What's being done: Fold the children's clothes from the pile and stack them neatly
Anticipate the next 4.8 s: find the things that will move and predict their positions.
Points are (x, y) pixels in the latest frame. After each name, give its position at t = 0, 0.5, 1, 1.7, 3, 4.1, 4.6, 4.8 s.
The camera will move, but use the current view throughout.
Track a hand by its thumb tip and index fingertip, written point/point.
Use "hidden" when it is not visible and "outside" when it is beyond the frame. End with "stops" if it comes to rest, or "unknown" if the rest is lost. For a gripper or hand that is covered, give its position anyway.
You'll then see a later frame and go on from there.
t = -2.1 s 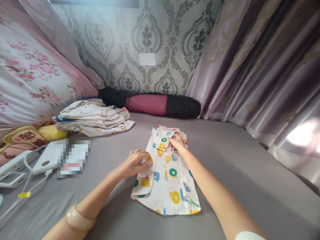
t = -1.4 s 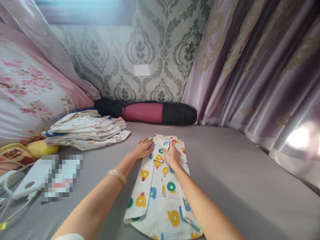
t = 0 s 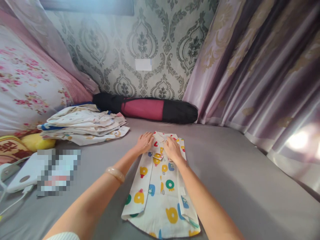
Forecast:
left hand: (153, 138)/(154, 134) (162, 145)/(158, 138) (162, 144)/(159, 138) (160, 149)/(160, 143) (163, 141)/(160, 135) (160, 155)/(159, 147) (154, 187)/(156, 170) (155, 193)/(156, 174)
right hand: (167, 143)/(164, 137) (166, 143)/(171, 137) (166, 143)/(170, 137) (163, 148)/(164, 140) (166, 141)/(172, 135) (165, 154)/(167, 145) (170, 182)/(169, 166) (170, 190)/(168, 173)

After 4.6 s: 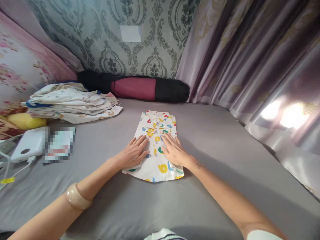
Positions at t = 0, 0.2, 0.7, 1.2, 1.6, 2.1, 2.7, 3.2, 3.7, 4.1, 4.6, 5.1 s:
white child's shirt with colorful letters: (155, 147) (155, 146) (155, 146) (156, 146) (157, 146) (156, 145) (156, 135) stops
left hand: (148, 152)/(150, 140) (149, 156)/(150, 143) (135, 146)/(133, 140) (138, 154)/(134, 150) (132, 169)/(137, 160) (132, 158)/(135, 161) (134, 146)/(128, 154) (135, 147)/(131, 151) (147, 153)/(151, 139) (152, 153)/(155, 140) stops
right hand: (162, 147)/(161, 136) (162, 153)/(161, 142) (183, 142)/(180, 144) (177, 154)/(180, 160) (187, 177)/(175, 165) (181, 163)/(177, 168) (181, 151)/(184, 158) (180, 150)/(183, 156) (167, 153)/(162, 140) (157, 160)/(152, 146) (158, 159)/(152, 147) (162, 156)/(155, 146)

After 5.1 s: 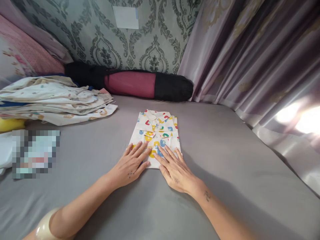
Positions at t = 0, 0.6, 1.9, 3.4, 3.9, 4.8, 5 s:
white child's shirt with colorful letters: (156, 139) (156, 139) (155, 140) (157, 145) (159, 162) (159, 138) (159, 137)
left hand: (149, 163)/(153, 149) (145, 161)/(150, 146) (149, 170)/(151, 165) (123, 164)/(141, 153) (125, 189)/(137, 178) (139, 126)/(139, 131) (141, 125)/(141, 128)
right hand: (162, 167)/(154, 154) (166, 166)/(157, 153) (165, 168)/(157, 162) (185, 166)/(169, 158) (197, 194)/(177, 182) (179, 131)/(179, 135) (180, 130)/(179, 132)

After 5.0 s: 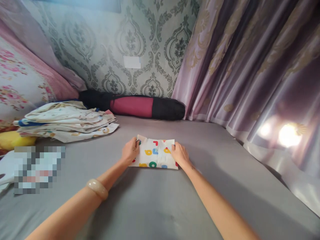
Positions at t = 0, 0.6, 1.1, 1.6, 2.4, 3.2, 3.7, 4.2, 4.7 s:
left hand: (138, 141)/(138, 145) (139, 144)/(138, 145) (154, 146)/(154, 140) (154, 149)/(154, 143) unknown
right hand: (174, 146)/(173, 148) (173, 148)/(171, 145) (158, 147)/(157, 139) (156, 151)/(154, 143) unknown

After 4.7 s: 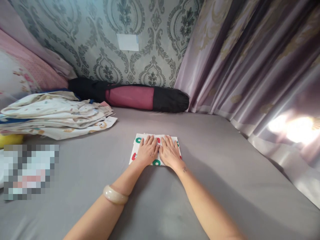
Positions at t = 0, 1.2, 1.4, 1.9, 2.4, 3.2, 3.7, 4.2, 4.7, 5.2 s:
left hand: (158, 145)/(158, 139) (129, 133)/(132, 128) (128, 133)/(130, 128) (126, 132)/(128, 128) (129, 132)/(131, 128) (144, 138)/(149, 133) (155, 144)/(155, 138) (150, 140)/(149, 134) (146, 137)/(147, 137) (144, 137)/(145, 134)
right hand: (162, 146)/(162, 137) (142, 145)/(146, 136) (143, 145)/(146, 137) (132, 145)/(136, 136) (141, 141)/(143, 132) (154, 144)/(154, 136) (161, 146)/(161, 138) (168, 143)/(170, 135) (170, 138)/(169, 138) (170, 139)/(168, 136)

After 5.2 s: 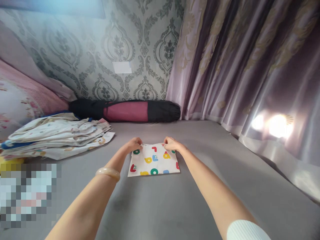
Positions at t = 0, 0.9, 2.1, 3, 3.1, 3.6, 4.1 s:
white child's shirt with colorful letters: (154, 160) (153, 132) (154, 158) stops
left hand: (142, 148)/(142, 145) (138, 129)/(142, 126) (143, 156)/(148, 153) (153, 152)/(152, 146) (151, 151)/(151, 145) (150, 152)/(148, 145) (147, 151)/(142, 145)
right hand: (166, 147)/(164, 144) (172, 131)/(166, 129) (166, 158)/(159, 154) (156, 154)/(154, 146) (157, 154)/(156, 145) (157, 153)/(158, 145) (160, 152)/(162, 145)

